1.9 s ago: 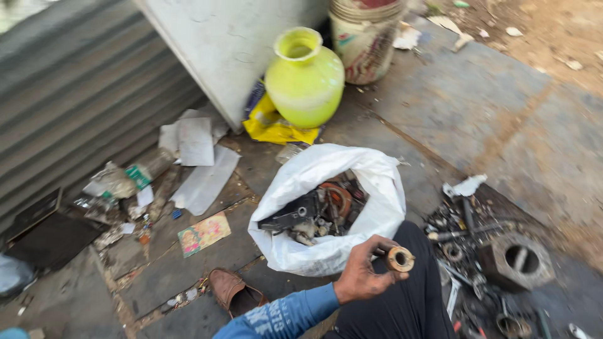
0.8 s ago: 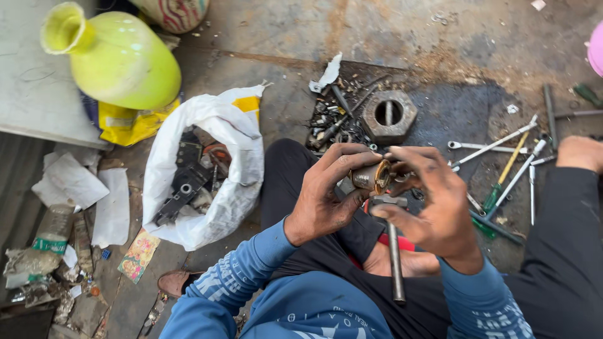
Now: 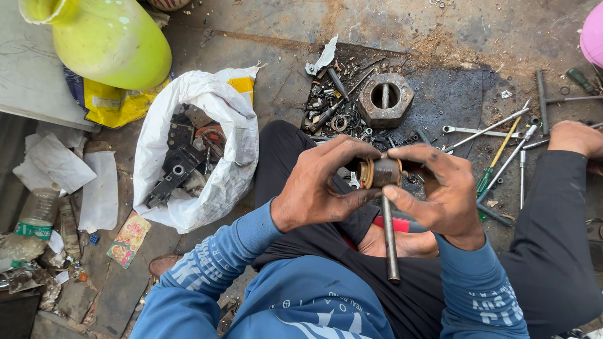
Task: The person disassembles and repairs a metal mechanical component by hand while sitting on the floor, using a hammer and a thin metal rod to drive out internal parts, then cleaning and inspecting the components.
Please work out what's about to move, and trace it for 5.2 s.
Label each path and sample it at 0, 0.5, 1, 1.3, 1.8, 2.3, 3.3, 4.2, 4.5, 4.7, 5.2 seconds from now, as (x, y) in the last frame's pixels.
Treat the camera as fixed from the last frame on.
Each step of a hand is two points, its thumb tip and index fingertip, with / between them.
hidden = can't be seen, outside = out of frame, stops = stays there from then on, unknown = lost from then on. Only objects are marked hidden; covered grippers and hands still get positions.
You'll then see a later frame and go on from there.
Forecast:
copper-wound coil spool: (381, 173) (376, 165) (340, 143) (320, 148) (320, 157) (329, 151) (378, 176) (379, 176) (385, 183) (382, 180) (382, 176)
small green-handled screwdriver: hidden hidden (483, 198) (480, 203) (477, 209) (474, 195) (396, 203) (394, 198) (397, 200) (421, 230) (431, 199)
dark curled metal band: (384, 173) (370, 153) (357, 135) (340, 141) (338, 151) (347, 149) (380, 183) stops
left hand: (372, 196)/(378, 153) (383, 188)/(388, 142) (337, 149)/(343, 128) (317, 148)/(324, 131) (316, 156)/(324, 141) (331, 154)/(335, 134) (369, 205)/(388, 152) (371, 206)/(388, 158) (376, 213)/(395, 166) (369, 203)/(394, 157) (376, 198)/(395, 151)
right hand: (388, 190)/(394, 152) (398, 173)/(400, 156) (480, 151)/(484, 144) (458, 205)/(463, 195) (484, 217)/(484, 209) (470, 202)/(479, 196) (408, 223)/(407, 201) (396, 210)/(402, 203) (396, 210)/(405, 204) (401, 209)/(421, 197) (395, 189)/(403, 181)

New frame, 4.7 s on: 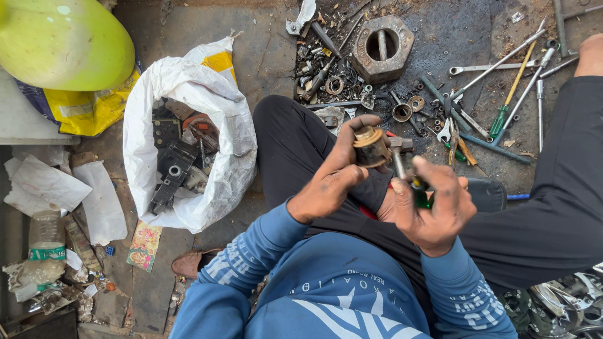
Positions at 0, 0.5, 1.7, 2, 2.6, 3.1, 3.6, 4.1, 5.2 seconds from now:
copper-wound coil spool: (371, 148) (371, 143) (372, 149) (366, 148) (380, 153) (374, 141) (351, 133) (379, 141) (391, 154)
small green-handled screwdriver: (421, 193) (428, 158) (429, 164) (448, 169) (543, 167) (570, 159) (552, 116) (462, 149) (436, 173)
dark curled metal band: (372, 153) (371, 154) (375, 153) (394, 149) (438, 142) (457, 136) (485, 108) stops
left hand: (361, 176)/(380, 119) (368, 169)/(379, 114) (369, 173)/(374, 120) (380, 166)/(379, 126) (377, 177)/(388, 127) (377, 152)/(387, 119) (345, 140)/(357, 110) (384, 160)/(382, 117) (387, 174)/(391, 137)
right hand: (397, 176)/(416, 160) (386, 155)/(394, 144) (399, 152)/(406, 148) (412, 153)/(418, 152) (497, 149)/(499, 151) (530, 137)/(528, 144) (531, 115)/(569, 88) (421, 154)/(435, 128) (403, 157)/(413, 142)

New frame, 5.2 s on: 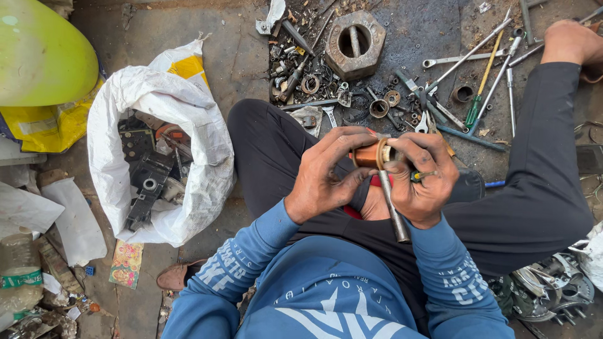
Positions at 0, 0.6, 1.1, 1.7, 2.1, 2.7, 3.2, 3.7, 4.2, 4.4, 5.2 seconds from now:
copper-wound coil spool: (372, 153) (377, 152) (372, 137) (332, 106) (330, 66) (345, 50) (349, 45) (352, 48) (353, 55) stops
steel-handled hammer: (388, 193) (388, 193) (388, 193) (388, 193) (388, 193) (388, 193) (388, 193) (382, 135) (376, 138) (339, 39) outside
small green-handled screwdriver: (418, 176) (411, 161) (406, 162) (429, 133) (443, 129) (456, 141) stops
left hand: (370, 173)/(371, 137) (382, 169)/(371, 129) (375, 155)/(362, 117) (343, 108)/(335, 99) (337, 73)/(327, 58) (347, 59)/(345, 39) (351, 53)/(351, 31) (356, 61)/(353, 39) (356, 68)/(354, 47) stops
right hand: (385, 156)/(394, 139) (391, 156)/(385, 141) (387, 159)/(378, 144) (426, 139)/(431, 126) (435, 133)/(449, 119) (401, 141)/(412, 127) (398, 146)/(409, 133) (382, 163)/(396, 165) (377, 168)/(376, 165) (370, 113)/(384, 89) (359, 55)/(368, 25)

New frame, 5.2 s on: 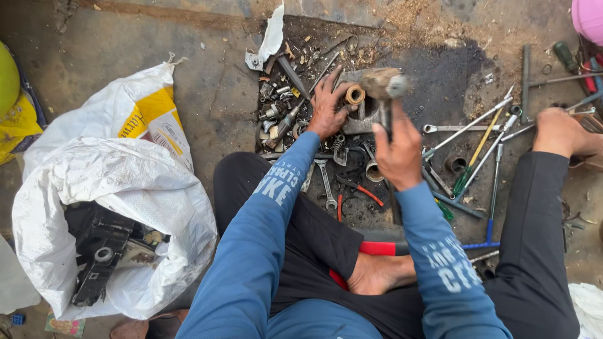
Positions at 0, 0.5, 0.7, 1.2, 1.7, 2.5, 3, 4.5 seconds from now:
copper-wound coil spool: (354, 95) (345, 88) (358, 119) (416, 257) outside (350, 292) (353, 284) (394, 290)
steel-handled hammer: (387, 132) (413, 186) (405, 177) (433, 256) stops
yellow-handled pliers: (435, 201) (435, 201) (435, 201) (435, 201) (435, 201) (435, 201) (426, 181) (384, 270)
left hand: (355, 111)/(355, 86) (352, 97)/(350, 76) (353, 130)/(362, 106) (415, 277)/(421, 236) outside/(448, 325) (353, 307)/(363, 264) (360, 305)/(357, 260) (385, 287)/(404, 282)
right hand: (377, 125)/(394, 93) (402, 167)/(425, 142) (397, 184)/(416, 160) (428, 285)/(459, 261) outside (419, 247)/(423, 230) (418, 196)/(431, 191) (404, 308)/(388, 283)

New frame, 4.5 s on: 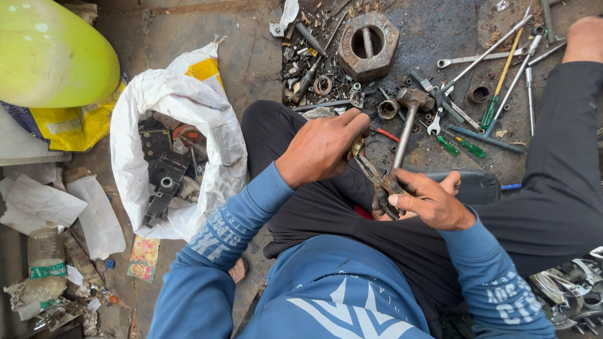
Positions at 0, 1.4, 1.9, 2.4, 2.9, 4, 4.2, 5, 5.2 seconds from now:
copper-wound coil spool: (356, 146) (359, 185) (340, 147) (325, 117) (346, 138) (331, 111) (336, 81) (347, 51) (349, 51)
yellow-handled pliers: (379, 179) (395, 208) (451, 198) (433, 134) (439, 144) (432, 144) (427, 143) (427, 98) (427, 98)
left hand: (351, 148)/(360, 131) (351, 176)/(351, 165) (295, 121)/(293, 112) (334, 143)/(326, 113) (370, 154)/(348, 120) (336, 131)/(333, 99) (343, 98)/(333, 74) (342, 76)/(346, 56) (342, 75)/(348, 54)
right hand: (394, 200)/(380, 185) (399, 230)/(401, 210) (452, 223)/(465, 209) (430, 145)/(443, 134) (433, 154)/(447, 146) (429, 164)/(449, 142) (424, 160)/(446, 141) (410, 152)/(427, 134) (409, 151)/(424, 134)

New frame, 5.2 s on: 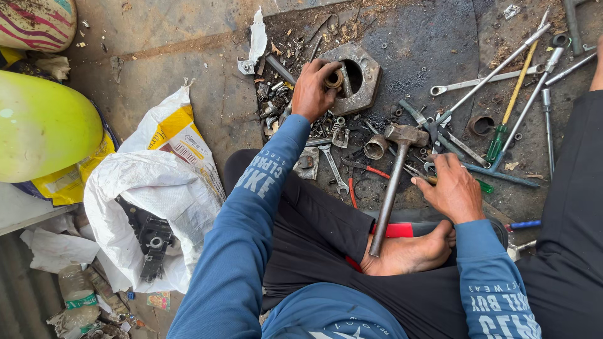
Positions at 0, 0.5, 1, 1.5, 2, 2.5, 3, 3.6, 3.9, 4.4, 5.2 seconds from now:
yellow-handled pliers: (424, 177) (424, 177) (424, 177) (424, 177) (424, 177) (424, 177) (432, 193) (422, 187) (421, 186) (425, 176) (427, 178)
tapered steel punch: (281, 69) (281, 69) (281, 69) (281, 69) (281, 69) (281, 69) (281, 69) (281, 69) (286, 83) (277, 68) (324, 85)
left hand: (333, 90)/(337, 65) (329, 87)/(336, 66) (342, 89)/(343, 67) (349, 89)/(346, 65) (352, 88)/(346, 66) (352, 98)/(344, 64) (308, 126)/(305, 107) (324, 136)/(323, 130) (298, 81)/(286, 83) (291, 68)/(280, 70) (339, 85)/(339, 67)
right hand: (414, 183)/(434, 160) (413, 185)/(430, 162) (409, 185)/(425, 163) (407, 186)/(423, 164) (410, 183)/(426, 165) (479, 172)/(491, 165) (443, 185)/(453, 177) (432, 182)/(445, 172) (428, 185)/(443, 172) (428, 179)/(441, 166) (418, 184)/(434, 177)

